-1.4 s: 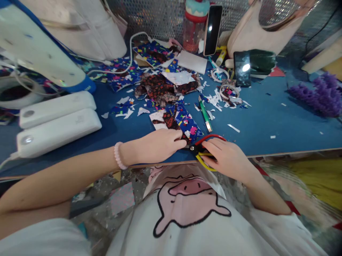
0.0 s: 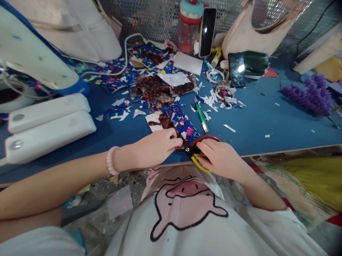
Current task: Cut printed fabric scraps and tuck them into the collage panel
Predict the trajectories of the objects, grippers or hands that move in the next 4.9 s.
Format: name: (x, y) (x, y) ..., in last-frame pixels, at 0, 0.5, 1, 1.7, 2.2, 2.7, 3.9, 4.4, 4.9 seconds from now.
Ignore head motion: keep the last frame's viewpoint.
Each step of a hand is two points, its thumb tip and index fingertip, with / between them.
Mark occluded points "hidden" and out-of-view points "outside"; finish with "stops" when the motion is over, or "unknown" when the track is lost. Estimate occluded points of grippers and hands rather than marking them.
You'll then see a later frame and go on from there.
scissors with red and yellow handles: (194, 151) (194, 150) (221, 135) (222, 126) (221, 125) (220, 125) (210, 159) (209, 160) (206, 159)
blue printed fabric collage panel with brown strip: (176, 126) (176, 125) (176, 131) (169, 126) (170, 126) (172, 131) (179, 136) stops
left hand: (175, 146)/(173, 151) (175, 146)/(174, 151) (173, 132)/(170, 136) (151, 106)/(158, 92) (168, 146)/(174, 118) (168, 132)/(175, 123) (171, 145)/(179, 127) (174, 144)/(180, 127) (173, 143)/(180, 127)
right hand: (198, 152)/(197, 151) (196, 153)/(196, 153) (222, 139)/(220, 133) (224, 128)/(221, 122) (208, 133)/(206, 127) (221, 128)/(219, 121) (215, 164)/(215, 157) (215, 166)/(213, 159) (210, 165)/(210, 158)

